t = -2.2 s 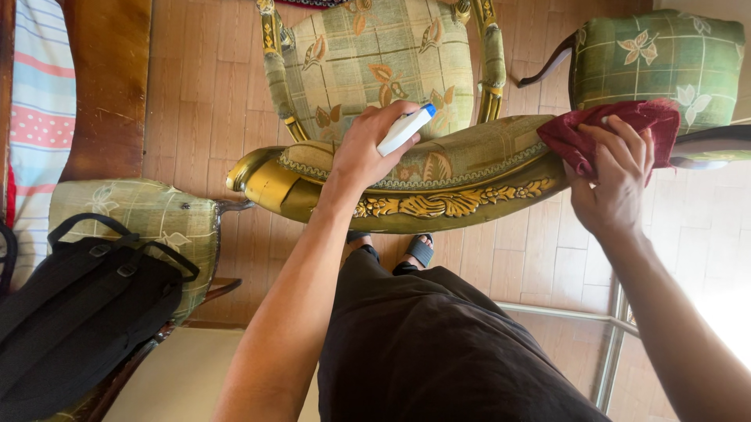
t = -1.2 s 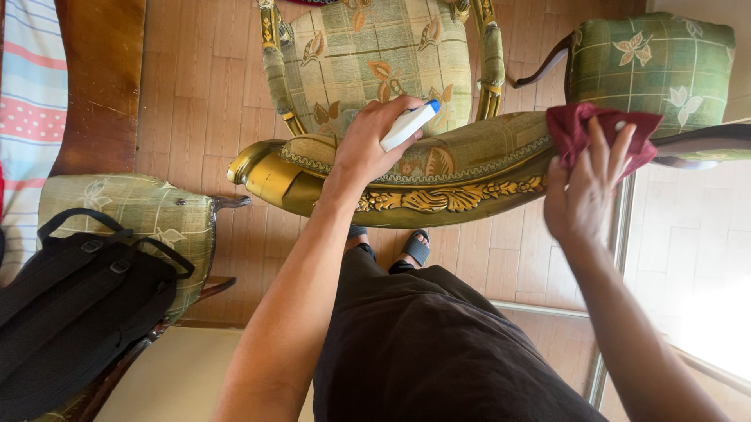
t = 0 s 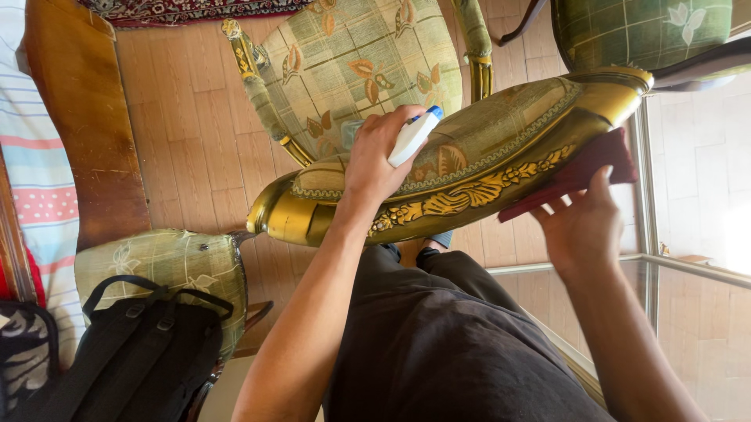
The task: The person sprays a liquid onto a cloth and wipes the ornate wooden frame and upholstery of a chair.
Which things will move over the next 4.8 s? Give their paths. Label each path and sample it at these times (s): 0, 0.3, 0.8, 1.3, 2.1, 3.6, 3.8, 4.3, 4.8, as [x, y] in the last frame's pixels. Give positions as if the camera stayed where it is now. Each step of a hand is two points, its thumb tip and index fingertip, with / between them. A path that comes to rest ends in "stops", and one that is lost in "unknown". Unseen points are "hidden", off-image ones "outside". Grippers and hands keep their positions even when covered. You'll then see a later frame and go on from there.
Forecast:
spray bottle with white and blue nozzle: [395, 137] [392, 137] [392, 134] [399, 132] [406, 126] [418, 141] [422, 142] [421, 147] [410, 146]
dark red cloth: [577, 173] [609, 138] [651, 84] [630, 86] [579, 67] [544, 119] [554, 113] [569, 105] [609, 109]
left hand: [422, 141]/[424, 113] [418, 138]/[420, 113] [425, 136]/[421, 111] [434, 129]/[428, 108] [428, 119]/[425, 97] [461, 174]/[479, 130] [465, 177]/[489, 136] [465, 180]/[489, 137] [441, 153]/[455, 130]
right hand: [609, 169]/[569, 152] [637, 123]/[600, 109] [627, 91]/[661, 71] [625, 47]/[601, 62] [581, 51]/[558, 72] [618, 79]/[553, 64] [621, 73]/[552, 60] [645, 55]/[566, 43] [687, 55]/[624, 46]

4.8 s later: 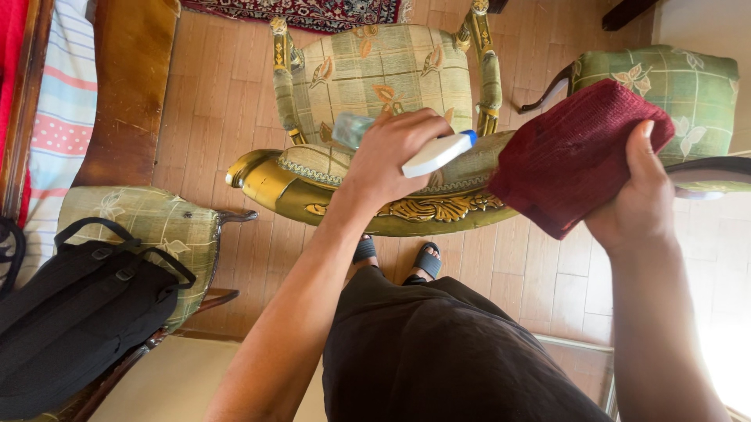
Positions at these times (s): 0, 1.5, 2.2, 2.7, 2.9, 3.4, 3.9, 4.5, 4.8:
spray bottle with white and blue nozzle: [401, 144] [387, 138] stops
dark red cloth: [580, 155] [513, 190] [501, 189] [577, 149] [517, 181] [563, 155] [528, 177] [514, 194] [593, 145]
left hand: [428, 159]/[445, 140] [417, 146]/[413, 127] stops
right hand: [649, 121]/[603, 104] [488, 224]/[493, 207] [470, 209]/[479, 197] [553, 162]/[559, 161] [490, 192]/[501, 189] [537, 168]/[547, 172] [497, 198]/[511, 188] [489, 224]/[491, 196] [560, 165]/[574, 157]

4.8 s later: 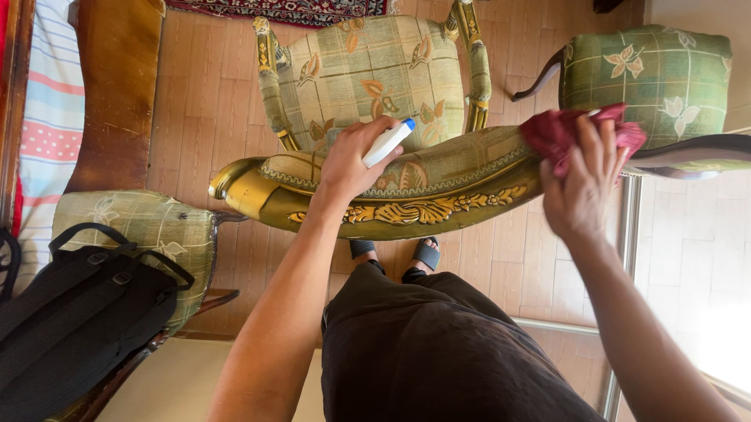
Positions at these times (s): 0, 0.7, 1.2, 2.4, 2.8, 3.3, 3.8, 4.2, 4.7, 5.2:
dark red cloth: [581, 138] [538, 161] [506, 179] [563, 142] [493, 189] [616, 130] [531, 212] [570, 195] [532, 215] [537, 169]
right hand: [549, 160]/[562, 152] [510, 187]/[521, 190] [477, 209]/[485, 205] [534, 162]/[536, 167] [474, 222]/[474, 204] [610, 139]/[600, 132] [575, 190]/[554, 164] [611, 177]/[576, 150] [577, 186]/[545, 166] [493, 194]/[504, 175]

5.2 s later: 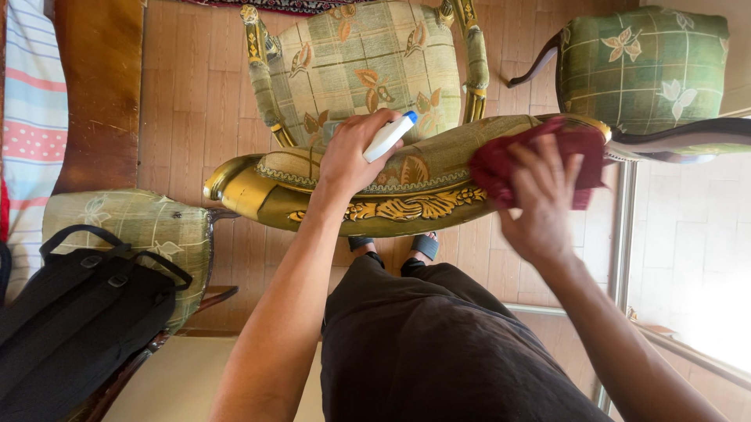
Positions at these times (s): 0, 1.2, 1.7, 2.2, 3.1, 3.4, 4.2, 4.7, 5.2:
dark red cloth: [537, 165] [563, 146] [479, 191] [536, 159] [498, 181] [508, 177] [600, 137] [614, 145] [571, 126]
right hand: [493, 190]/[504, 171] [521, 170]/[541, 153] [450, 226]/[463, 213] [498, 176]/[508, 179] [461, 206]/[475, 203] [477, 207]/[488, 197] [625, 101]/[604, 112] [634, 112]/[619, 126] [579, 101]/[566, 121]

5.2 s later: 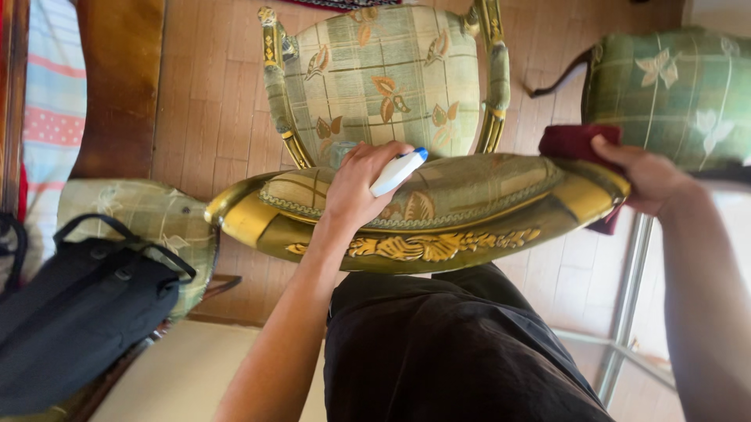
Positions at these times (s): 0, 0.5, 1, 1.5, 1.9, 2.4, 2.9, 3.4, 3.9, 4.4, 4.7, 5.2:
spray bottle with white and blue nozzle: [379, 165] [403, 152] [400, 146] [396, 144] [393, 145] [392, 143] [392, 148] [393, 146] [397, 148] [401, 148] [403, 150] [394, 160]
dark red cloth: [584, 164] [513, 133] [536, 135] [487, 135] [481, 134] [565, 140] [484, 139] [519, 136] [514, 134] [513, 136] [562, 149] [569, 160]
left hand: [406, 174]/[409, 150] [424, 158]/[431, 136] [420, 151]/[425, 128] [413, 157]/[422, 123] [411, 156]/[420, 123] [410, 152]/[419, 121] [410, 157]/[418, 125] [413, 155]/[420, 123] [414, 157]/[423, 127] [421, 156]/[427, 128] [422, 155]/[429, 131] [410, 169]/[423, 146]
right hand: [594, 140]/[580, 157] [519, 131]/[509, 150] [539, 132]/[526, 144] [491, 140]/[492, 152] [486, 139]/[487, 151] [548, 136]/[560, 147] [487, 149]/[488, 159] [519, 138]/[517, 148] [516, 136]/[512, 147] [520, 140]/[515, 153] [564, 137]/[550, 148] [577, 151]/[560, 157]

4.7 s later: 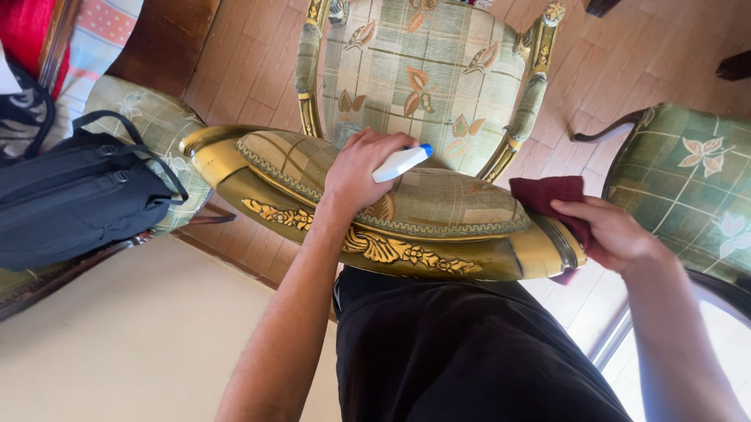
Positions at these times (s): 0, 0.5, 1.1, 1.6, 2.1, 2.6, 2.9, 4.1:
spray bottle with white and blue nozzle: [381, 155] [372, 161] [362, 162] [344, 167] [337, 162] [336, 166] [329, 168] [353, 164]
dark red cloth: [554, 211] [556, 225] [549, 289] [405, 217] [410, 210] [434, 234] [500, 266] [439, 264]
left hand: [399, 166]/[413, 145] [385, 176]/[403, 158] [376, 187]/[397, 162] [368, 208]/[397, 192] [357, 227]/[388, 199] [359, 213]/[386, 191] [357, 192]/[378, 178] [362, 177]/[377, 158]
right hand: [559, 200]/[544, 206] [566, 219]/[551, 219] [560, 296]/[549, 281] [445, 225]/[433, 176] [456, 217]/[437, 169] [498, 248]/[473, 192] [539, 274]/[533, 228] [396, 284]/[414, 274]

